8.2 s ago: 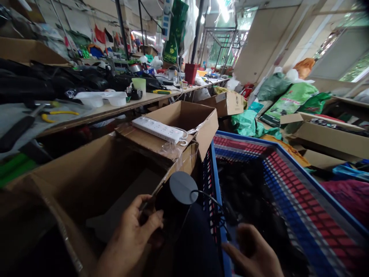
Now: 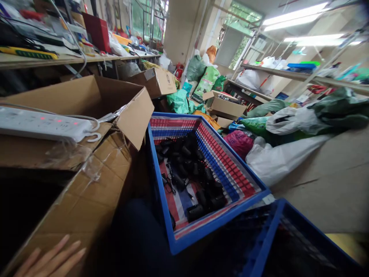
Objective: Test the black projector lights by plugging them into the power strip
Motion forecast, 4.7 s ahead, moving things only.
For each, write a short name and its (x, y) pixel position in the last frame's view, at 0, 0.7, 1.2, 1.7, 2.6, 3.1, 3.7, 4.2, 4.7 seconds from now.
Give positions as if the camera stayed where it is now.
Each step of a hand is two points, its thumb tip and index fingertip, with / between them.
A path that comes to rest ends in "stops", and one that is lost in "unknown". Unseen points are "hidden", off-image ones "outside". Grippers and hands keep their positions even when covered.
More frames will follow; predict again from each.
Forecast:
black projector light with cord: hidden hidden (171, 178) (151, 208) (105, 228) (114, 228) outside outside outside

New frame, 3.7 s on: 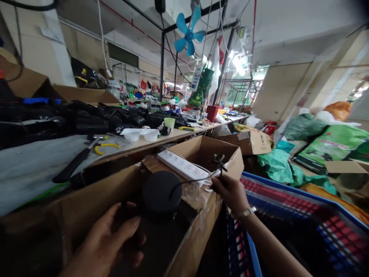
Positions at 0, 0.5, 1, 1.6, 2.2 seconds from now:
black projector light with cord: (161, 197) (155, 194) (151, 183) (153, 188) (155, 188)
left hand: (147, 214)/(136, 207) (139, 206)/(132, 203) (132, 198)/(128, 195) (129, 204)/(126, 200) (128, 204)/(127, 198)
right hand: (212, 178)/(213, 185) (191, 167)/(194, 170) stops

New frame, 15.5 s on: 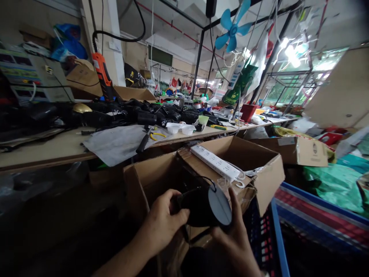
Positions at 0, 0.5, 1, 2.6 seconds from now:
black projector light with cord: (206, 205) (241, 188) (189, 183) (200, 170)
left hand: (190, 209)/(185, 199) (198, 178)/(201, 167) (172, 175)/(169, 168) (175, 177)/(176, 174)

